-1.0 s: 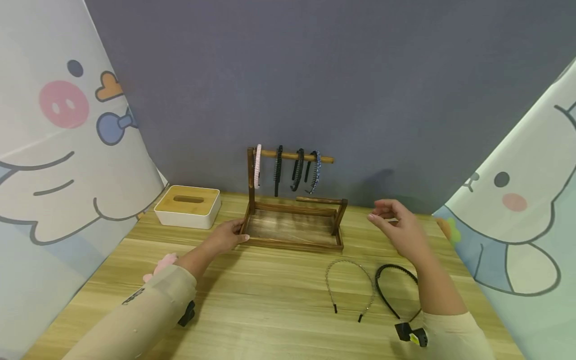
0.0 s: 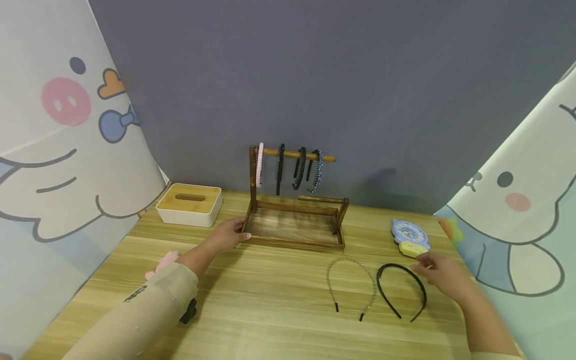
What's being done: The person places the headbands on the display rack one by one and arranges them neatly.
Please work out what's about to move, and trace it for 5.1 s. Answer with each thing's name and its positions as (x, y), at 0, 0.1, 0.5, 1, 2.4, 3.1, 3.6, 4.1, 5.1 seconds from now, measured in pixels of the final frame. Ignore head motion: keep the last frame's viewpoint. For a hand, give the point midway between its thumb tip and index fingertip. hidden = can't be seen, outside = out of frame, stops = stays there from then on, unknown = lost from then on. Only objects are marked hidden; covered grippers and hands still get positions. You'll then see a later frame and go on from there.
black toothed headband: (396, 265) (396, 265) (396, 265) (394, 265) (361, 228) (314, 204) (302, 193) (302, 193) (331, 196)
right hand: (420, 268) (419, 271) (419, 280) (422, 287) (391, 247) (336, 234) (314, 225) (312, 225) (333, 224)

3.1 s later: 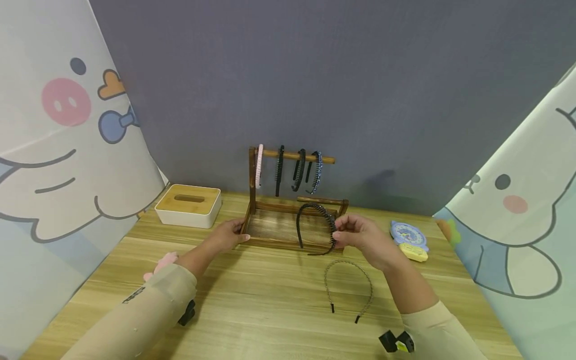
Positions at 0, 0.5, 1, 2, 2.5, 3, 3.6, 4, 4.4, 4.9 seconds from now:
black toothed headband: (314, 205) (302, 195) (302, 194) (330, 198) (335, 195) stops
right hand: (336, 235) (313, 226) (312, 226) (332, 226) (338, 221) (338, 222) (356, 228) (362, 253) (363, 275) (367, 278)

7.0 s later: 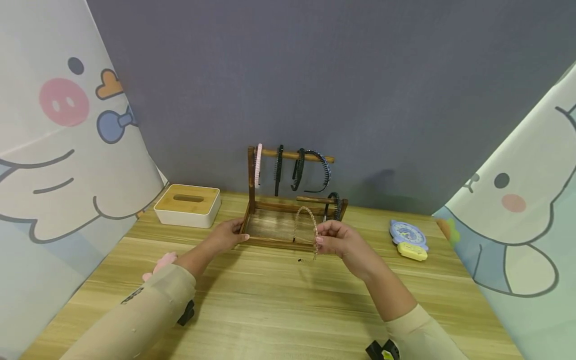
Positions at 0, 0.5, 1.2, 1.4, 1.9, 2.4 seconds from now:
thin gold headband: (306, 208) (302, 190) (314, 197) stops
right hand: (316, 240) (307, 217) (313, 218) (314, 218) (314, 218) (338, 214)

